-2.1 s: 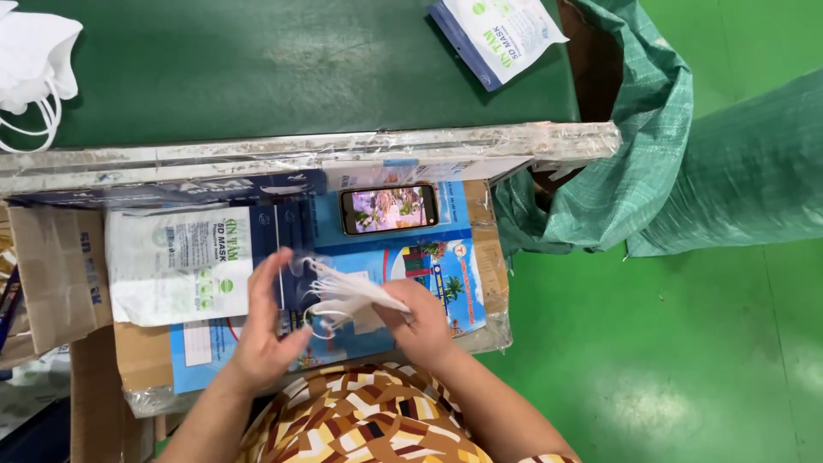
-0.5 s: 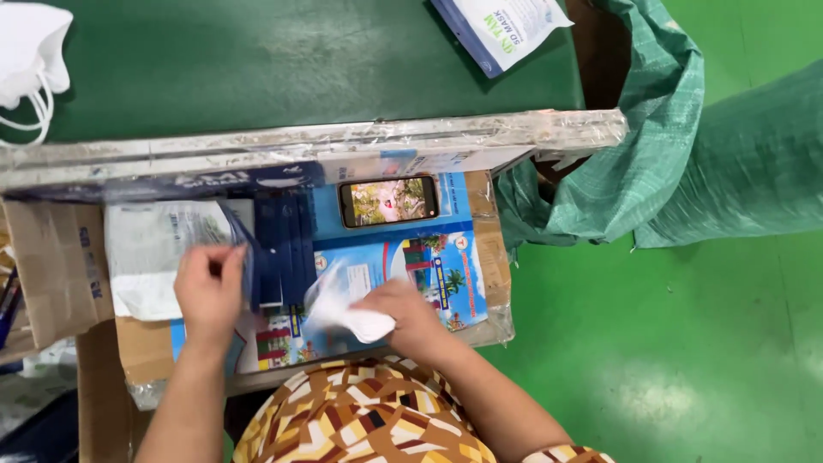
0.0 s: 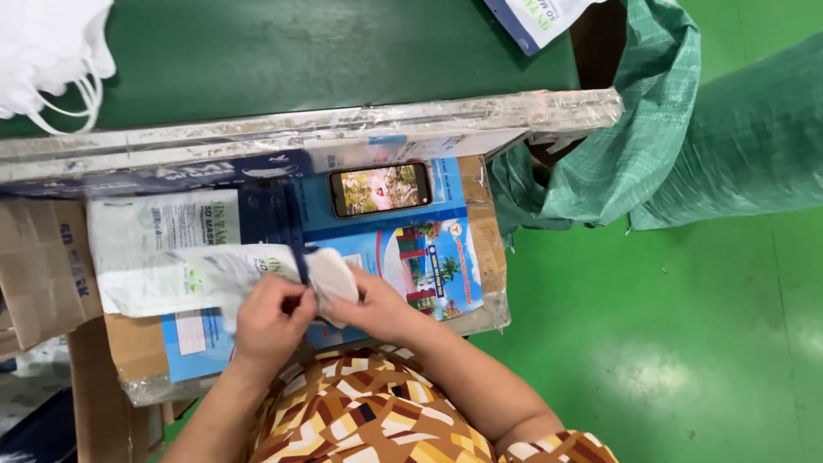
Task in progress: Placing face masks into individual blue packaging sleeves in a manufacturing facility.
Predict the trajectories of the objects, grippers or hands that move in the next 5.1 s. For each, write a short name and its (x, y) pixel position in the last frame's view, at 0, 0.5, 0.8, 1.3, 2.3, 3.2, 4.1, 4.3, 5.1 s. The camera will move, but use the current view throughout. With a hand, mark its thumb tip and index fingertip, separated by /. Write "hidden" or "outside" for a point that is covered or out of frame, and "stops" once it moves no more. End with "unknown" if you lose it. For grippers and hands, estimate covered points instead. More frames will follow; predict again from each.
white and blue mask pouch: (251, 277) (308, 331) (310, 310) (329, 328) outside stops
bunch of white face masks: (45, 49) (45, 49) (45, 49) (45, 49) (150, 24) (353, 287) (385, 310) (352, 280) (332, 278)
white and blue mask pouch: (174, 231) (174, 231) (174, 231) (174, 231) (174, 231) (174, 231) (174, 231) (142, 256) (222, 284)
left hand: (316, 301)/(304, 300) (291, 290)/(290, 289) (292, 283)/(288, 279) (312, 317)/(312, 306) (217, 78)/(162, 20) (332, 318)/(340, 257) (260, 262)/(249, 239) (248, 261)/(238, 243) (313, 301)/(305, 291)
right hand: (331, 307)/(324, 290) (344, 325)/(334, 314) (340, 329)/(330, 307) (338, 316)/(338, 309) (365, 289)/(356, 275) (366, 311)/(376, 259) (411, 286)/(406, 285) (373, 297)/(366, 270) (330, 312)/(324, 302)

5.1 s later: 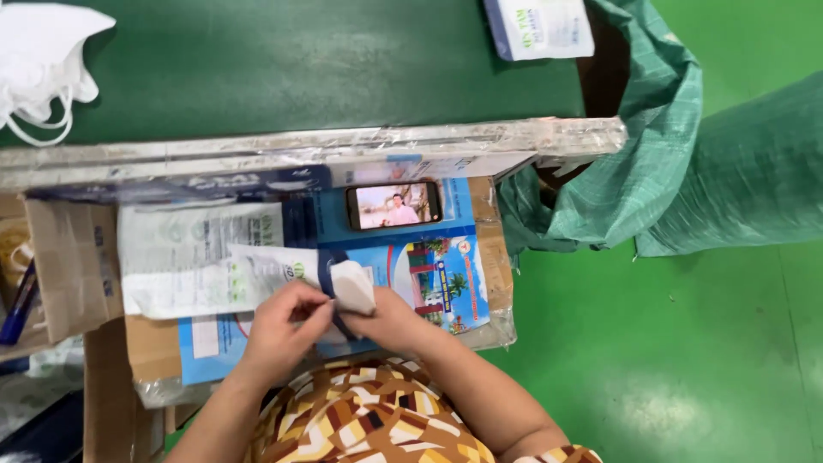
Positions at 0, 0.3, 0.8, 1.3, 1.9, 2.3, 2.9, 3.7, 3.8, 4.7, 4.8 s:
bunch of white face masks: (351, 286) (350, 306) hidden hidden hidden hidden hidden hidden hidden hidden hidden
white and blue mask pouch: (283, 273) (321, 340) (329, 325) (346, 337) (406, 185) (550, 53) stops
bunch of white face masks: (45, 58) (45, 58) (45, 58) (45, 58) (45, 58) (182, 38) (368, 288) (374, 304) (388, 315) (356, 278) (333, 276)
white and blue mask pouch: (193, 251) (193, 251) (193, 251) (193, 251) (193, 251) (193, 251) (193, 251) (193, 251) (193, 251) (248, 277) (221, 275)
left hand: (327, 309)/(319, 299) (314, 306)/(308, 289) (311, 304)/(302, 294) (323, 324)/(323, 315) (254, 186)/(206, 145) (203, 92)/(187, 52) (348, 322)/(341, 247) (346, 312)/(366, 278) (304, 278)/(307, 251) (324, 305)/(317, 304) (326, 298)/(318, 299)
right hand: (341, 321)/(336, 312) (346, 337)/(337, 311) (349, 335)/(345, 319) (346, 324)/(340, 315) (422, 252)/(406, 250) (399, 285)/(388, 274) (377, 316)/(396, 261) (372, 317)/(366, 294) (403, 322)/(385, 303) (350, 283)/(358, 269) (345, 299)/(344, 286)

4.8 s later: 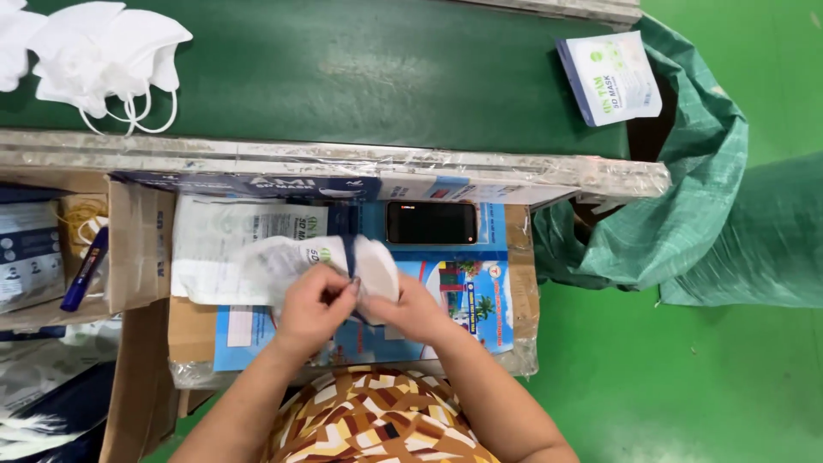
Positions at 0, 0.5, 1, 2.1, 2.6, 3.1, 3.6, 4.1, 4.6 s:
white and blue mask pouch: (298, 261) (344, 330) (360, 325) (624, 55) (624, 55) hidden hidden hidden hidden
bunch of white face masks: (107, 55) (107, 55) (107, 55) (205, 24) (393, 279) (397, 297) (451, 346) (389, 317) (388, 281)
white and blue mask pouch: (231, 244) (231, 244) (231, 244) (231, 244) (231, 244) (231, 244) (231, 244) (256, 246) (336, 261)
left hand: (355, 293)/(347, 293) (355, 288)/(352, 284) (353, 310)/(354, 296) (206, 77)/(195, 60) (351, 307)/(333, 238) (375, 317)/(392, 262) (341, 264)/(336, 236) (323, 249)/(311, 254) (365, 300)/(357, 296)
right hand: (372, 296)/(371, 283) (368, 331)/(360, 321) (369, 309)/(367, 291) (428, 288)/(418, 279) (410, 297)/(415, 273) (388, 322)/(393, 276) (465, 336)/(440, 320) (403, 321)/(390, 303) (377, 298)/(379, 292)

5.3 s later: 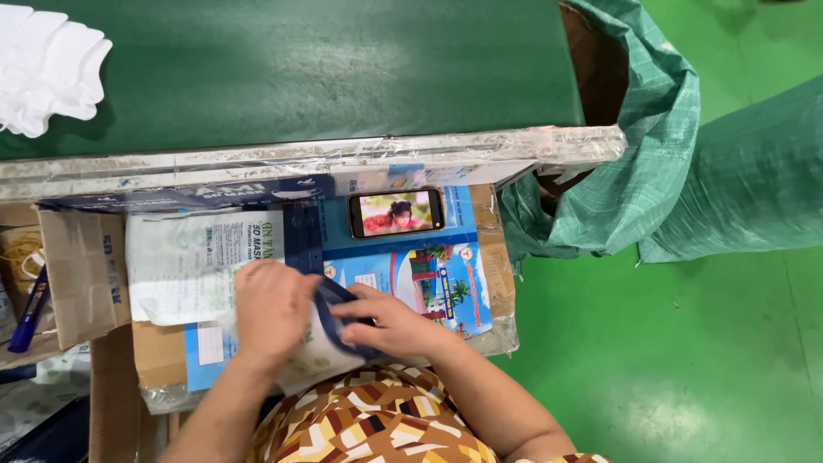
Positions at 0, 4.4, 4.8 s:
left hand: (316, 279)/(304, 286) (263, 381)/(259, 378) (285, 356)/(285, 344)
right hand: (347, 332)/(337, 321) (368, 307)/(377, 306) (357, 307)/(368, 308)

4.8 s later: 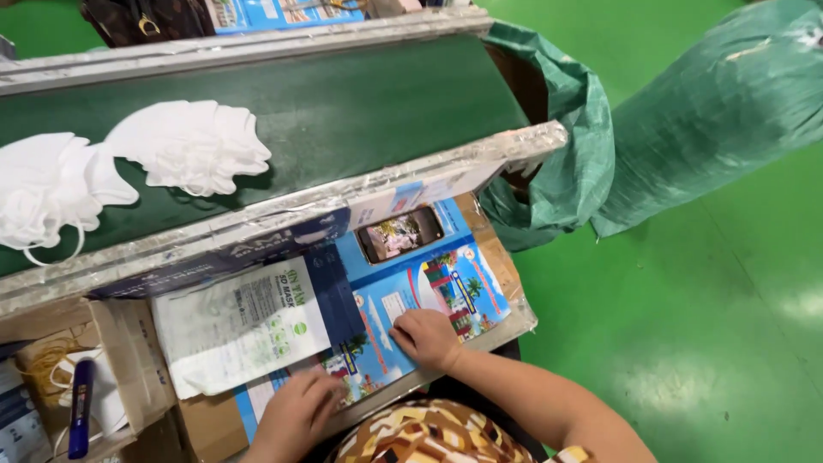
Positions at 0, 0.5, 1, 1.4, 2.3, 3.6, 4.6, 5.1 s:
bunch of white face masks: (190, 145) (190, 145) (200, 143) (179, 122) (385, 315) (398, 326) (400, 293) (388, 326)
white and blue mask pouch: (255, 324) (255, 324) (255, 324) (255, 324) (255, 324) (255, 324) (350, 280) (391, 364)
left hand: (338, 397)/(334, 386) (340, 363)/(332, 349) (261, 172)/(192, 121) (204, 155)/(189, 131) (377, 348)/(365, 284) (348, 338)/(347, 299) (366, 325)/(355, 327) (355, 314)/(352, 311)
right hand: (390, 333)/(401, 331) (397, 343)/(401, 339) (395, 339)/(398, 336) (394, 335)/(398, 331) (394, 337)/(390, 296) (420, 342)/(400, 322) (384, 305)/(386, 295) (395, 344)/(381, 327)

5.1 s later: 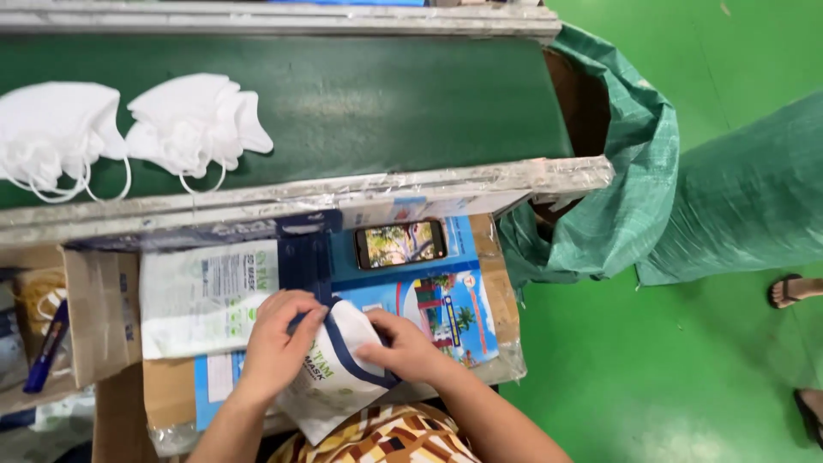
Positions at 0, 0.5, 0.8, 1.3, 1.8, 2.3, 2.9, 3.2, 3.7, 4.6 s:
white and blue mask pouch: (328, 379) (348, 356) (350, 357) (352, 337) (512, 90) stops
bunch of white face masks: (197, 125) (197, 125) (197, 125) (197, 125) (199, 103) (342, 300) (382, 332) (390, 334) (405, 306) (366, 322)
white and blue mask pouch: (225, 296) (225, 296) (225, 296) (225, 296) (225, 296) (225, 296) (225, 296) (225, 296) (223, 293) (322, 338)
left hand: (318, 312)/(316, 308) (343, 334)/(342, 323) (333, 338)/(335, 328) (317, 311)/(309, 290) (254, 148)/(194, 100) (311, 303)/(319, 285) (366, 349)/(373, 299) (374, 353)/(386, 310) (281, 287)/(272, 271) (336, 328)/(323, 301)
right hand: (357, 353)/(348, 330) (362, 343)/(360, 322) (368, 339)/(367, 335) (397, 316)/(398, 313) (368, 335)/(368, 327) (398, 305)/(384, 279) (371, 351)/(392, 294) (379, 351)/(377, 333) (408, 326)/(405, 303) (355, 358)/(347, 347)

